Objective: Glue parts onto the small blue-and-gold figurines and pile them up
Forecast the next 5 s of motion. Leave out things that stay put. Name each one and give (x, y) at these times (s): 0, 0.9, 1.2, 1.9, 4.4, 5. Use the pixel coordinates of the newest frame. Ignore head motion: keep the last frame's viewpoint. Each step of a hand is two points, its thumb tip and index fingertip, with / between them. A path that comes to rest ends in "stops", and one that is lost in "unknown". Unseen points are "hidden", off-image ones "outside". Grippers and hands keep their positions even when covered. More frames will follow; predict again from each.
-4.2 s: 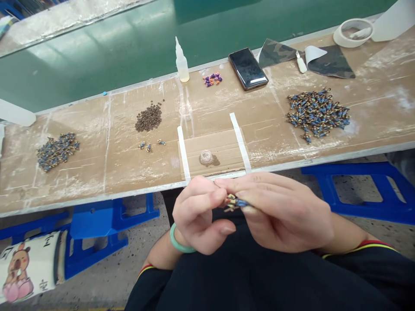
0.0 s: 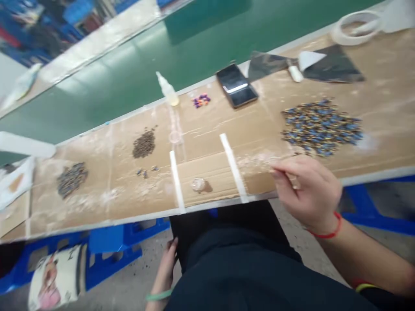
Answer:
blue-and-gold figurine: (154, 168) (181, 205) (197, 227) (217, 196) hidden (196, 207)
right hand: (269, 169)/(265, 175) (220, 192)/(209, 190) (195, 226)/(184, 233) (218, 193)/(212, 198) unknown

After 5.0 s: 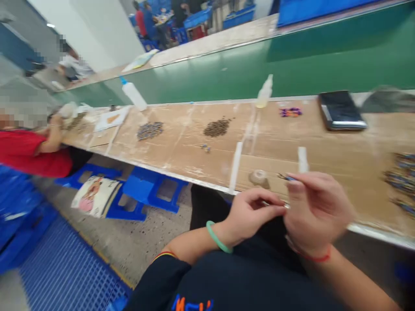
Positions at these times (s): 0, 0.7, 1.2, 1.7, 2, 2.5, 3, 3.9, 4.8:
blue-and-gold figurine: (287, 178) (315, 186) (309, 185) (298, 178) (301, 179) (295, 183) (283, 176) (269, 177) (269, 177)
small brown disc: hidden hidden hidden hidden (273, 203) (266, 195) (244, 170) (239, 168) (239, 170)
left hand: (295, 212)/(278, 208) (304, 220)/(291, 218) (315, 242)/(298, 233) (301, 232)/(281, 222) (282, 206)/(264, 208) (269, 197)/(265, 202) (247, 172)/(246, 174) (243, 168)/(240, 171) (244, 169)/(238, 172)
right hand: (295, 180)/(294, 178) (317, 188)/(313, 182) (310, 187)/(307, 183) (305, 179)/(295, 179) (312, 180)/(297, 179) (301, 184)/(289, 180) (283, 178)/(279, 175) (269, 179)/(264, 180) (270, 178)/(264, 180)

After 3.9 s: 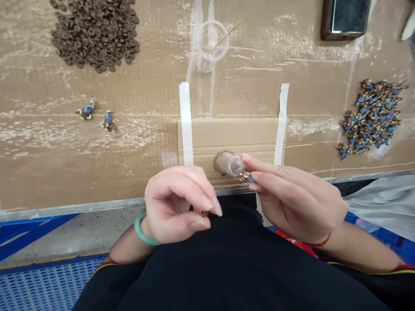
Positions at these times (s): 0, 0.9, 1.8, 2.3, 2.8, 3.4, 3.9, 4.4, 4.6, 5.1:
blue-and-gold figurine: (248, 178) (247, 176) (251, 175) hidden hidden (278, 201) (251, 180) (246, 177) stops
small brown disc: (205, 213) (205, 218) (203, 217) (277, 283) hidden (218, 237) (204, 225) (193, 214) stops
right hand: (248, 179)/(243, 190) (246, 175)/(241, 184) (255, 176)/(249, 179) unknown

